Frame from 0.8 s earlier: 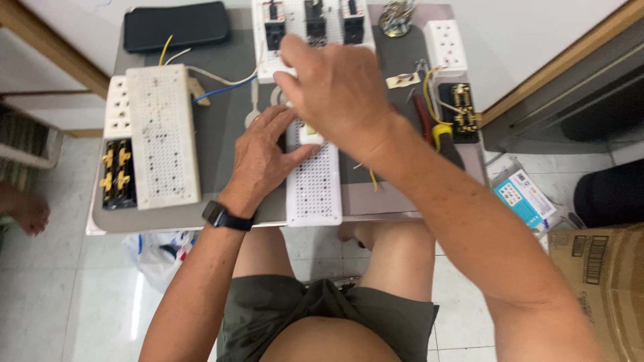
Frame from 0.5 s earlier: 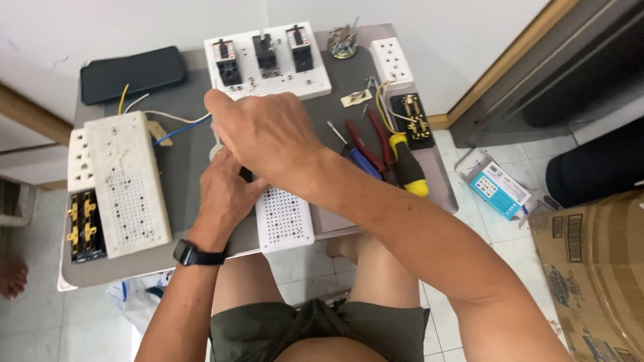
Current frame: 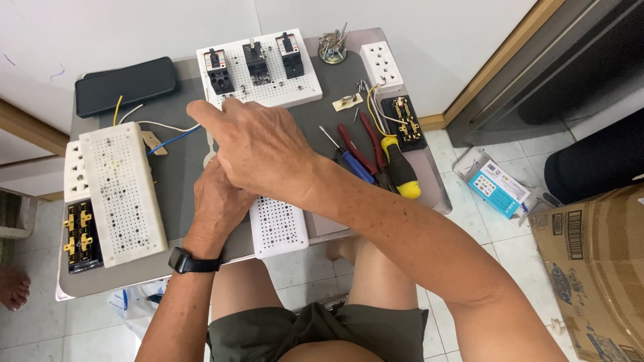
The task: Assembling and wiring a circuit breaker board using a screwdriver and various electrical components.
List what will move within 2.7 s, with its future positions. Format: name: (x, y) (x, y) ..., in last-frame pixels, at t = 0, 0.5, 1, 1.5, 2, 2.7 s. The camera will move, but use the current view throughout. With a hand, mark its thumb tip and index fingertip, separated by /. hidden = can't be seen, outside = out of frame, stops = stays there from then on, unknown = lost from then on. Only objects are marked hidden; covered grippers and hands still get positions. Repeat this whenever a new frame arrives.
white-handled screwdriver: (213, 136) (219, 126) (226, 113) (229, 126) (226, 121) (235, 122)
left hand: (268, 179)/(250, 157) (259, 171)/(255, 160) (252, 161)/(254, 163) (260, 176)/(254, 167) (270, 178)/(258, 157) (266, 178)/(250, 150)
right hand: (228, 137)/(206, 123) (225, 123)/(216, 115) (235, 111)/(218, 101) (236, 120)/(217, 118) (230, 119)/(226, 110) (228, 117)/(224, 108)

